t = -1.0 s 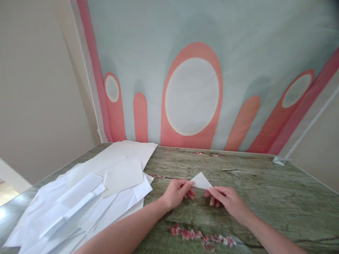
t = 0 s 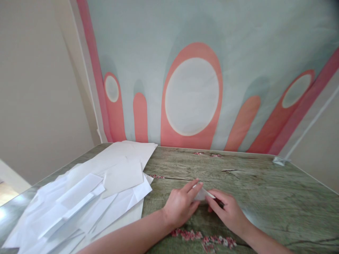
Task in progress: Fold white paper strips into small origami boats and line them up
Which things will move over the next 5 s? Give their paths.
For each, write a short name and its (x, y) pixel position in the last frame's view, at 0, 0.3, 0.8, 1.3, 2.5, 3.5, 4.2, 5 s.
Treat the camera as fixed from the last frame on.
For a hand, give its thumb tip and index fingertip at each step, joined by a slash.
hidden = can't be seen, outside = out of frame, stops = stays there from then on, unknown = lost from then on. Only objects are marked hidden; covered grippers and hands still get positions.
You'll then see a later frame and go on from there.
small folded white paper: (202, 194) (203, 194) (202, 195) (202, 197) (203, 199) (201, 202) stops
left hand: (197, 204)/(204, 185) (203, 206)/(206, 187) (203, 208)/(203, 180) (206, 212)/(206, 183) (198, 200)/(206, 188) (203, 213)/(204, 197) (203, 214)/(203, 196) (204, 217)/(203, 196)
right hand: (207, 199)/(208, 206) (206, 203)/(203, 200) (206, 203)/(201, 196) (206, 203)/(201, 197) (211, 197)/(203, 192) (213, 203)/(201, 200) (210, 203)/(199, 201) (210, 201)/(203, 199)

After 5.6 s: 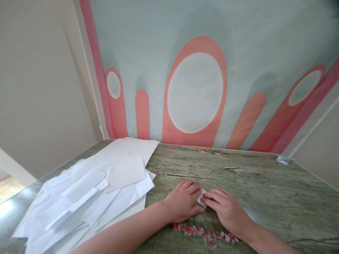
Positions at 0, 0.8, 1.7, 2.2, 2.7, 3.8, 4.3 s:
left hand: (205, 213)/(205, 193) (204, 218)/(205, 191) (198, 207)/(199, 198) (197, 202)/(194, 203) (198, 197)/(198, 198) (196, 198)/(192, 198) (196, 197)/(195, 197)
right hand: (209, 204)/(201, 201) (215, 214)/(202, 202) (215, 213)/(202, 203) (210, 204)/(201, 200) (210, 199)/(207, 201) stops

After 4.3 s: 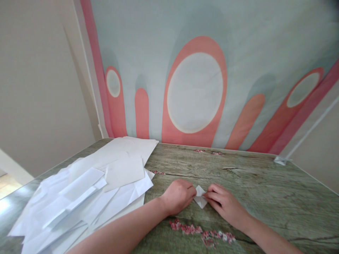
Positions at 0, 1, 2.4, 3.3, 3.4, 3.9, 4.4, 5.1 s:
left hand: (195, 197)/(193, 197) (196, 190)/(194, 189) (199, 195)/(195, 193) (197, 199)/(196, 198) (197, 201)/(196, 199) (205, 212)/(198, 200) stops
right hand: (208, 198)/(204, 201) (204, 191)/(205, 195) (202, 192)/(206, 195) (201, 192)/(206, 195) (201, 192)/(206, 195) (202, 192)/(206, 195) (205, 191)/(206, 194) (206, 192)/(206, 195)

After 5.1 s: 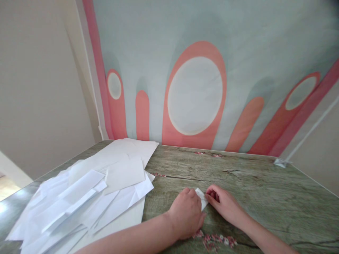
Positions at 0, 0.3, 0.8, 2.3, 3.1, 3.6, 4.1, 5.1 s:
left hand: (208, 217)/(198, 204) (209, 215)/(200, 202) (207, 216)/(199, 202) (203, 211)/(193, 204) (200, 207)/(192, 202) (200, 205)/(196, 202) (201, 206)/(198, 191) (202, 198)/(202, 197)
right hand: (207, 195)/(207, 198) (206, 195)/(207, 197) (206, 196)/(206, 198) (210, 202)/(204, 201) (214, 203)/(206, 202) (209, 200)/(205, 194) (206, 201)/(203, 195) (207, 200)/(209, 209)

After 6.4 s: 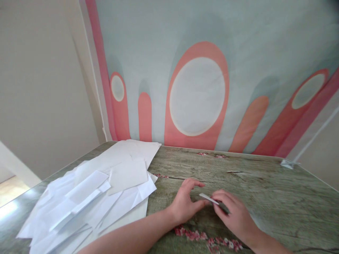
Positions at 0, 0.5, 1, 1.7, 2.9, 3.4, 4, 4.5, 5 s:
left hand: (207, 202)/(205, 191) (199, 202)/(202, 201) (202, 200)/(201, 202) (203, 204)/(206, 202) (203, 200)/(199, 201) (203, 201)/(198, 199) (208, 207)/(210, 200) (218, 227)/(209, 200) (219, 231)/(209, 199)
right hand: (215, 203)/(211, 203) (215, 204)/(211, 207) (212, 202)/(213, 210) (212, 205)/(213, 212) (211, 197)/(216, 207) (212, 197)/(217, 204) (211, 198)/(215, 203) stops

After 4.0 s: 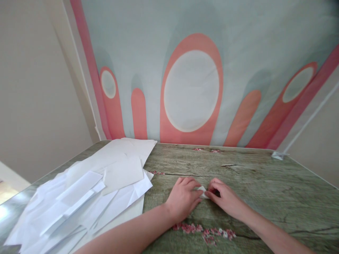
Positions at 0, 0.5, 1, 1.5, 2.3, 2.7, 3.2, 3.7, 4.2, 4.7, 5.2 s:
left hand: (203, 201)/(205, 194) (213, 220)/(205, 193) (214, 222)/(205, 193) (215, 223)/(205, 193) (213, 219)/(203, 191) (214, 220)/(203, 192) (214, 220)/(203, 191) (215, 220)/(205, 189) (211, 217)/(201, 190) (202, 210)/(194, 192) (199, 201)/(194, 196)
right hand: (206, 192)/(210, 196) (207, 191)/(211, 196) (207, 191)/(210, 195) (206, 191)/(209, 194) (209, 198)/(203, 197) (207, 200)/(204, 198) (216, 199)/(212, 200) (211, 197)/(203, 191) (212, 197)/(203, 190) (213, 196)/(202, 190) (210, 197)/(203, 189)

